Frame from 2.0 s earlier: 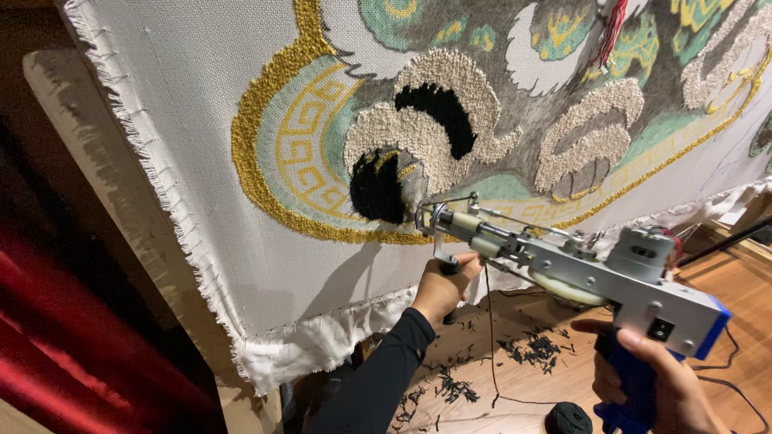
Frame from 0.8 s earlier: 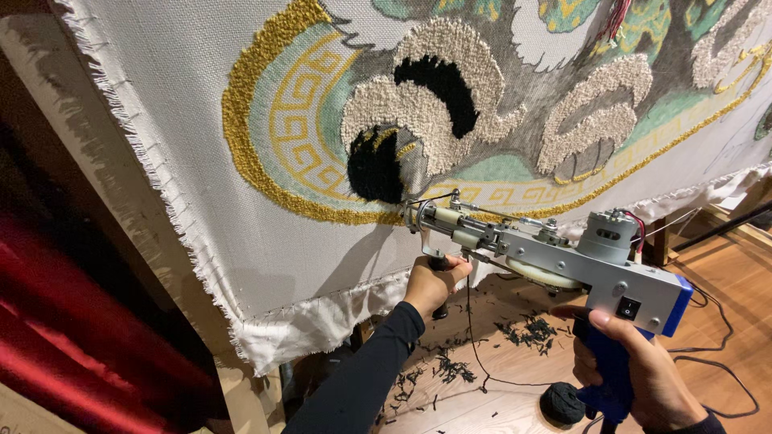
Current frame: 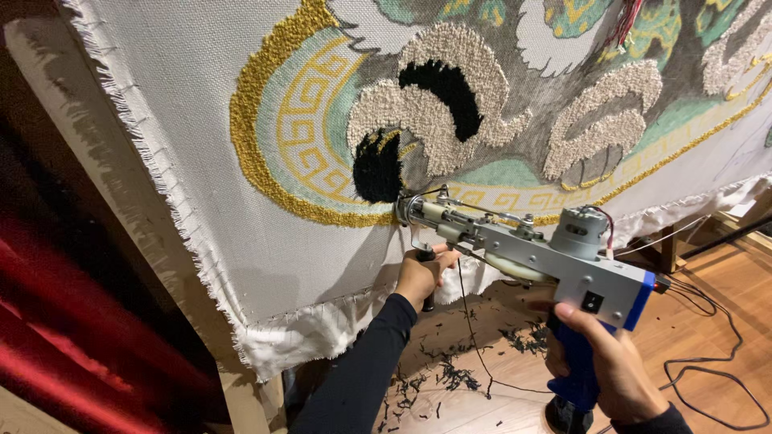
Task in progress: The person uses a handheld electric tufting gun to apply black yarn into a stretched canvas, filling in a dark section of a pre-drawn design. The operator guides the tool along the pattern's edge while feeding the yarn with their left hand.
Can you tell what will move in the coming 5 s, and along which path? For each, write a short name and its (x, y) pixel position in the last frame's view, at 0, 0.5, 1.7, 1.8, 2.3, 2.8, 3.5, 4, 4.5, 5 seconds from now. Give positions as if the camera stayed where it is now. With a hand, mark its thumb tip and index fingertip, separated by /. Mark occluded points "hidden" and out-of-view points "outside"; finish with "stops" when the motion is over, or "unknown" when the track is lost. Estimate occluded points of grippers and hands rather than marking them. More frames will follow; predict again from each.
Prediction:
grey and blue electric tufting gun: (550, 263) (534, 270) (533, 267) (533, 267) (537, 264) (538, 264) (544, 266) (583, 267) (610, 273) (585, 279)
left hand: (456, 254)/(452, 249) (450, 253)/(449, 259) (438, 244)/(434, 248) (439, 241)/(432, 236) (439, 239)/(434, 242) (437, 236)/(435, 232) (445, 239)/(437, 229) (468, 248)/(474, 247) (483, 251)/(481, 256) (474, 268)/(477, 270)
right hand: (563, 306)/(557, 331) (541, 321)/(538, 325) (535, 312)/(536, 328) (536, 313)/(531, 323) (537, 309)/(532, 324) (536, 307)/(527, 322) (546, 312)/(545, 324) (609, 316)/(597, 326) (643, 326)/(594, 315) (614, 322)/(578, 322)

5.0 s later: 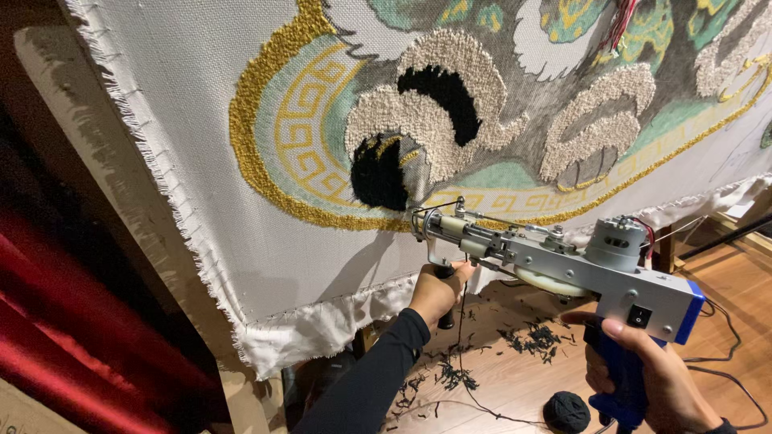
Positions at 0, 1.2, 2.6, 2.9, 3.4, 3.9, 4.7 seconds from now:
grey and blue electric tufting gun: (580, 276) (564, 268) (523, 270) (523, 266) (528, 266) (532, 268) (535, 270)
left hand: (471, 266)/(474, 269) (463, 269)/(460, 276) (433, 246)/(433, 246) (432, 243)/(432, 238) (436, 237)/(431, 239) (435, 241)/(434, 234) (437, 244)/(434, 237)
right hand: (608, 318)/(574, 319) (588, 310)/(562, 317) (528, 312)/(520, 328) (528, 310)/(522, 326) (531, 307)/(521, 327) (533, 307)/(524, 328) (537, 311)/(529, 330)

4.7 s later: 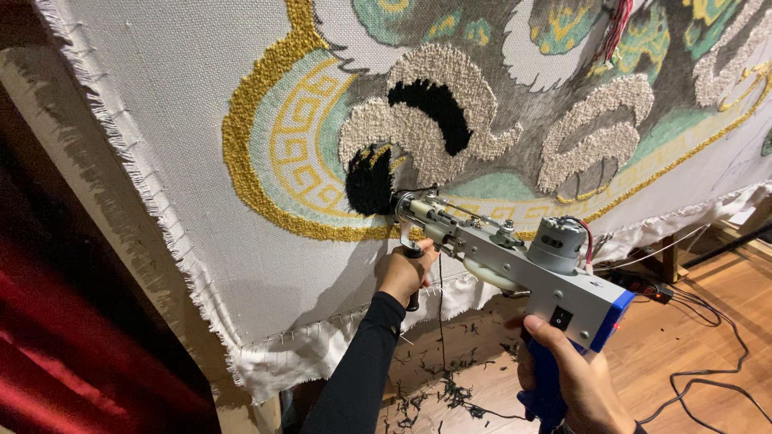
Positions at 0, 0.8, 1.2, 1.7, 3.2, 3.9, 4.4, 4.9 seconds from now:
grey and blue electric tufting gun: (531, 276) (610, 288) (593, 291) (577, 287) (542, 273) (535, 271) (527, 274) (530, 275)
left hand: (435, 251)/(432, 244) (485, 268)/(484, 274) (481, 279)/(484, 284) (474, 282)/(475, 290) (450, 263)/(448, 264) (445, 260)/(443, 262) (434, 255)/(432, 249) (435, 252)/(435, 248)
right hand: (532, 317)/(525, 336) (643, 343)/(596, 328) (631, 346)/(591, 340) (613, 340)/(577, 341) (555, 319)/(527, 316) (548, 317)/(523, 319) (534, 318)/(519, 333) (532, 316)/(522, 334)

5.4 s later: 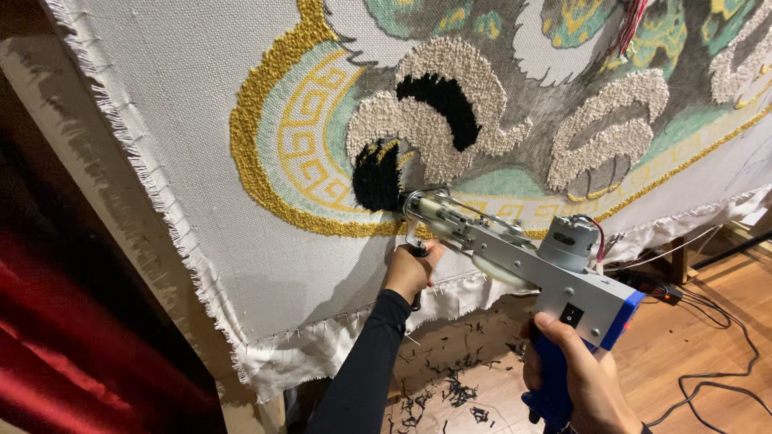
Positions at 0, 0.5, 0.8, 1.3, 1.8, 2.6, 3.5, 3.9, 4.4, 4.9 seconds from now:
grey and blue electric tufting gun: (539, 274) (546, 275) (575, 279) (615, 291) (598, 294) (583, 280) (556, 266) (551, 267) (549, 269) (545, 271)
left hand: (442, 249)/(439, 244) (445, 249)/(442, 243) (463, 252)/(465, 255) (486, 265)/(482, 277) (481, 276)/(484, 281) (475, 273)/(474, 280) (456, 265)/(453, 270) (456, 264)/(453, 270) (452, 267)/(447, 272) (452, 258)/(451, 266)
right hand: (542, 314)/(534, 336) (552, 323)/(535, 330) (602, 337)/(592, 348) (655, 349)/(596, 333) (633, 340)/(586, 335) (615, 331)/(573, 331) (570, 311)/(534, 313) (565, 313)/(532, 311) (562, 315)/(529, 312) (558, 321)/(532, 328)

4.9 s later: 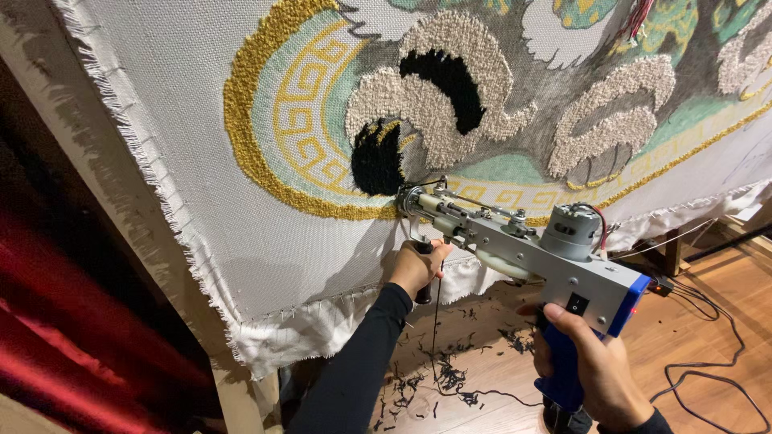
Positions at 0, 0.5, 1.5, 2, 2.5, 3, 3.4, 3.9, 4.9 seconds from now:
grey and blue electric tufting gun: (544, 263) (535, 265) (540, 265) (546, 267) (589, 276) (629, 280) (635, 270) (675, 252) (619, 235)
left hand: (450, 247)/(448, 254) (440, 241)/(440, 237) (441, 235)/(440, 230) (445, 235)/(445, 227) (471, 256)/(474, 249) (490, 261)/(492, 266) (495, 244)/(491, 258) (510, 244)/(504, 244) (461, 224)/(456, 242)
right hand: (556, 314)/(529, 319) (541, 312)/(529, 326) (546, 311)/(539, 328) (551, 311)/(545, 326) (617, 329)/(596, 341) (670, 341)/(606, 325) (673, 329)/(608, 318) (722, 323)/(638, 312) (663, 301)/(627, 327)

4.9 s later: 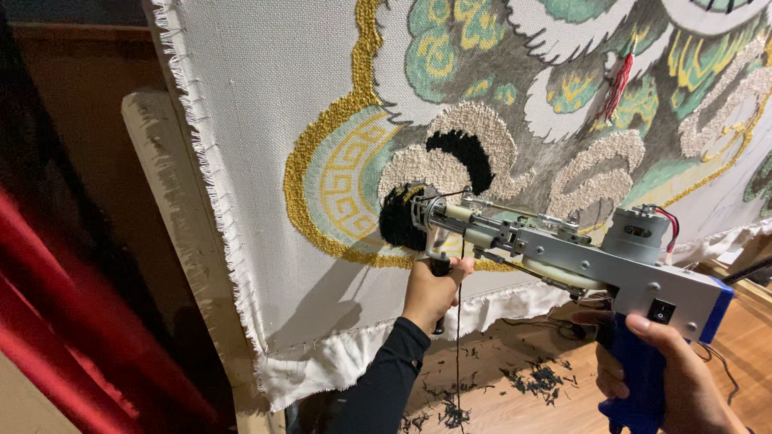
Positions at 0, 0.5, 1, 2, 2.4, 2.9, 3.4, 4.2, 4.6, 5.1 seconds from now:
grey and blue electric tufting gun: (597, 266) (586, 263) (571, 260) (525, 264) (528, 264) (531, 260) (534, 259) (536, 253) (538, 252) (583, 250)
left hand: (471, 258)/(467, 273) (464, 256)/(459, 269) (454, 252)/(448, 265) (426, 241)/(414, 261) (426, 238)/(413, 260) (426, 237)/(412, 260) (429, 232)/(422, 247) (434, 226)/(425, 245) (434, 227)/(427, 242) (470, 241)/(470, 235)
right hand: (636, 319)/(611, 343) (621, 317)/(610, 354) (597, 312)/(557, 314) (530, 310)/(507, 329) (532, 306)/(502, 327) (536, 297)/(502, 324) (537, 303)/(508, 325) (538, 300)/(517, 322) (544, 304)/(517, 317) (616, 306)/(576, 310)

